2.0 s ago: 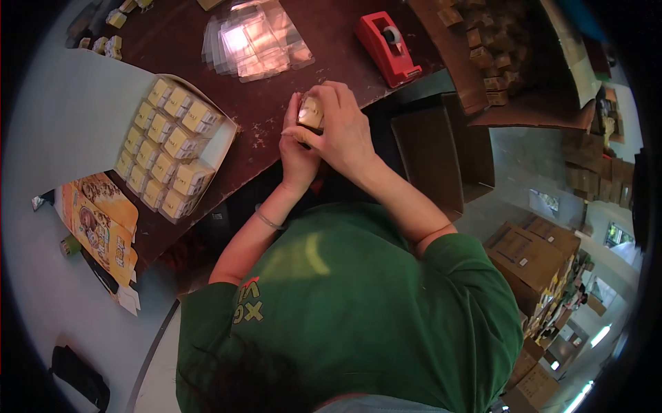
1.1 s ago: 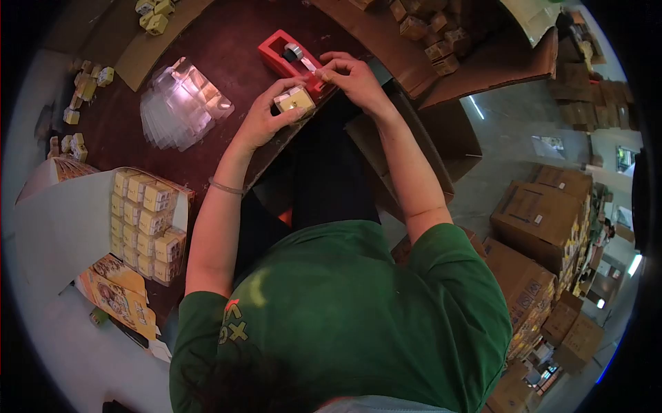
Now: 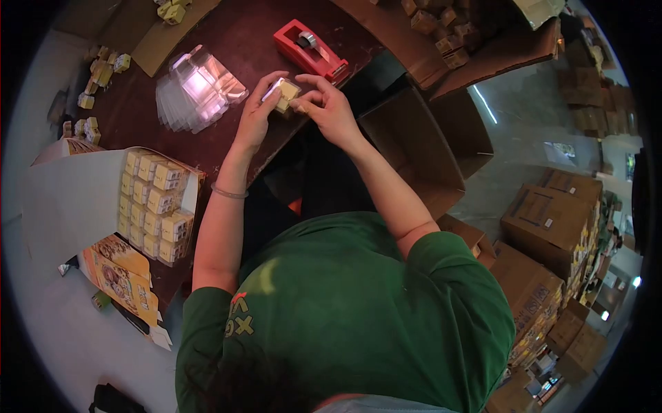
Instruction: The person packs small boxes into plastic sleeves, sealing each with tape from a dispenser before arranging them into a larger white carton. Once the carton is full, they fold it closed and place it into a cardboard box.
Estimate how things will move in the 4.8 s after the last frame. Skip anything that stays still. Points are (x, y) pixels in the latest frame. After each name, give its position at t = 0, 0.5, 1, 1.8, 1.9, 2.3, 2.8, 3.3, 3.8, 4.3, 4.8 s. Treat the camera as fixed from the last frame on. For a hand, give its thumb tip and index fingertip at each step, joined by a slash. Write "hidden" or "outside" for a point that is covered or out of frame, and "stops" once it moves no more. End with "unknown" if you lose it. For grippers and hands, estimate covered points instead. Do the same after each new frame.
clear sleeve pack of small yellow boxes: (283, 95) (290, 101) (306, 82) (307, 83) (307, 83) (296, 86) (174, 192) (165, 198) (163, 169) (164, 194) (174, 171)
left hand: (280, 90)/(286, 75) (249, 91)/(256, 78) (308, 74)/(316, 61) (306, 78)/(312, 62) (305, 77)/(312, 63) (290, 70)/(293, 61) (191, 234)/(183, 222) (183, 234)/(157, 221) (167, 183)/(142, 158) (189, 207)/(155, 195) (179, 177)/(175, 168)
right hand: (292, 103)/(295, 82) (291, 118)/(293, 77) (337, 60)/(338, 57) (329, 96)/(328, 91) (316, 93)/(323, 79) (309, 114)/(312, 85) (192, 200)/(165, 175) (180, 202)/(150, 193) (180, 169)/(153, 146) (183, 188)/(150, 184) (208, 168)/(181, 161)

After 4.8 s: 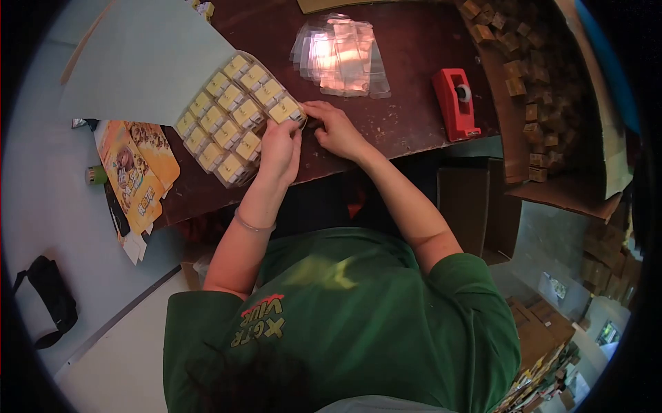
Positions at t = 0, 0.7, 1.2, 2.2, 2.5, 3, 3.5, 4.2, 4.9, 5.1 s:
clear sleeve pack of small yellow boxes: (287, 112) (289, 107) (290, 86) stops
white carton with lid: (236, 119) (238, 113) (238, 117) (247, 109) (244, 110) (247, 110) (244, 105) stops
clear plastic sleeve: hidden hidden hidden hidden hidden hidden hidden (386, 45) (344, 184) (332, 192)
left hand: (293, 120)/(291, 110) (258, 131)/(238, 96) (178, 113)/(183, 116) (159, 108)/(183, 97) (190, 108)/(195, 101) (186, 107)/(200, 103) (184, 108)/(198, 101) (314, 147)/(316, 122) (340, 193)/(360, 167) (339, 206)/(358, 175)
right hand: (318, 132)/(299, 107) (284, 125)/(297, 93) (288, 102)/(296, 70) (249, 48)/(250, 40) (276, 110)/(282, 66) (294, 115)/(304, 64) (292, 102)/(304, 70) (380, 46)/(384, 50) (378, 156)/(372, 159) (350, 182)/(351, 155)

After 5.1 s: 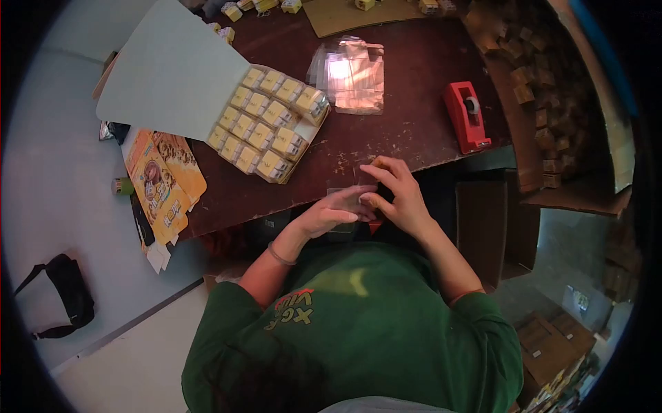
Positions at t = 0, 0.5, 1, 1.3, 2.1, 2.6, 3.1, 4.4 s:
clear plastic sleeve: (350, 204) (343, 205) (334, 230) (332, 233) (349, 217) (354, 196) (355, 191) (394, 189)
left hand: (356, 218)/(374, 189) (344, 195)/(350, 166) (339, 217)/(344, 198) (336, 217)/(342, 202) (360, 232)/(351, 185) (371, 216)/(351, 170) (369, 211)/(358, 165) (381, 149)/(393, 149)
right hand: (366, 194)/(366, 169) (356, 203)/(353, 184) (354, 199)/(351, 189) (330, 223)/(324, 213) (356, 219)/(347, 204) (371, 198)/(368, 187) (369, 198)/(365, 185) (526, 126)/(532, 110)

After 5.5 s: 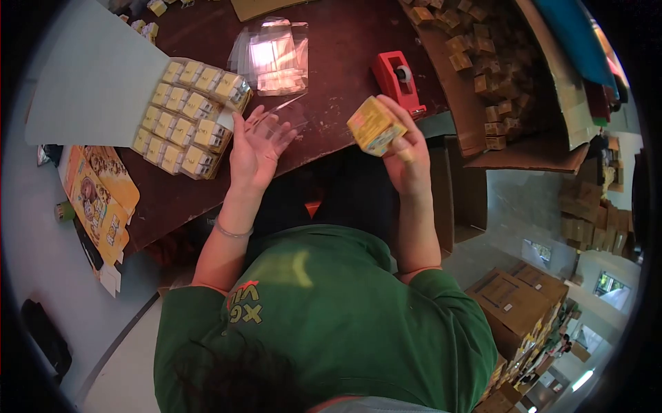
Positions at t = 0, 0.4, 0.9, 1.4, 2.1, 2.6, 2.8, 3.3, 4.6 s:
clear plastic sleeve: (271, 122) (290, 137) (289, 146) (274, 161) (315, 170) (299, 116) (299, 118) (300, 118) (301, 131)
small yellow-orange printed box: (375, 126) (315, 135) (308, 146) (297, 164) (286, 172) (298, 117) (298, 118) (298, 118) hidden
small pale yellow and white box: hidden hidden hidden hidden hidden outside outside (304, 9) (302, 127)
left hand: (235, 114)/(267, 108) (231, 127)/(253, 110) (246, 129)/(260, 117) (244, 149)/(245, 132) (265, 154)/(292, 146) (306, 131)/(288, 105) (305, 130)/(288, 104) (302, 132)/(288, 104) (307, 147)/(297, 115)
right hand: (392, 139)/(379, 97) (318, 163)/(333, 117) (316, 167)/(320, 134) (315, 162)/(309, 155) (315, 191)/(302, 175) (312, 29)/(313, 19) outside (302, 25)/(310, 6) (308, 121)/(304, 111)

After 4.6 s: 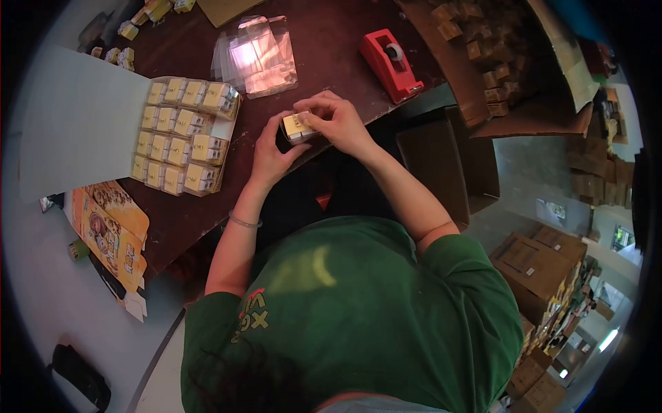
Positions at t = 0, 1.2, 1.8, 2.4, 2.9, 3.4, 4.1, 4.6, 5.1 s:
clear plastic sleeve: (298, 128) (301, 139) (301, 144) (305, 145) (326, 123) (353, 108) (390, 103) (381, 103) (383, 121)
small pale yellow and white box: (298, 126) (299, 140) (301, 144) (305, 145) (328, 123) (361, 106) (399, 102) (390, 102) (379, 122)
left hand: (307, 143)/(291, 112) (307, 160)/(300, 108) (311, 156)/(306, 121) (312, 161)/(308, 124) (306, 140)/(305, 117) (358, 122)/(359, 95) (395, 115)/(400, 88) (382, 101)/(388, 85) (351, 107)/(363, 96)
right hand: (304, 117)/(297, 107) (301, 131)/(296, 124) (297, 135)/(295, 123) (299, 133)/(301, 125) (325, 140)/(322, 108) (423, 84)/(420, 80) (414, 95)/(408, 97) (391, 112)/(393, 100) (380, 127)/(409, 95)

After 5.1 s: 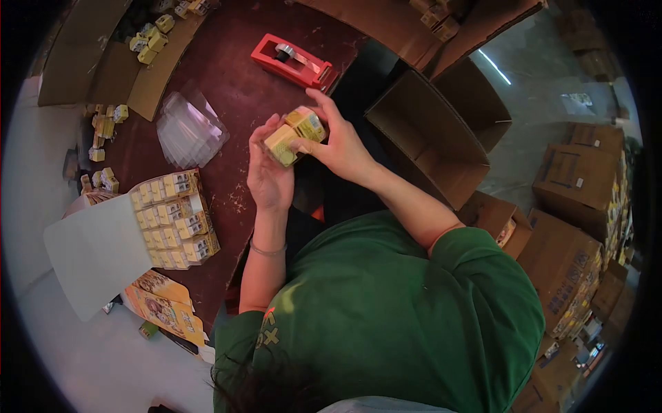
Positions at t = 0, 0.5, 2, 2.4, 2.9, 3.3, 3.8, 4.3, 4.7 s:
white carton with lid: (173, 220) (173, 220) (173, 220) (173, 220) (173, 220) (173, 220) (186, 237) (167, 273) (165, 271)
clear plastic sleeve: (295, 135) (296, 102) (262, 141) (180, 194) (161, 231) (181, 215) (224, 205) stops
small yellow-orange printed box: (305, 124) (297, 99) (251, 142) (170, 215) (156, 247) hidden hidden hidden hidden
small pale yellow and white box: (283, 145) hidden (275, 145) (184, 184) (160, 224) (189, 216) (224, 205) stops
left hand: (254, 146)/(263, 126) (302, 103)/(301, 75) (236, 135)/(251, 124) (194, 239)/(168, 238) (189, 255)/(177, 245) (184, 264)/(164, 258) (184, 270)/(179, 262) (124, 326)/(118, 281) (125, 327)/(119, 286)
right hand: (294, 144)/(310, 91) (312, 70)/(319, 69) (290, 166)/(267, 153) (190, 204)/(163, 181) (165, 225)/(138, 235) (197, 230)/(166, 233) (199, 214)/(187, 192) (89, 184)/(107, 218) (99, 189)/(119, 212)

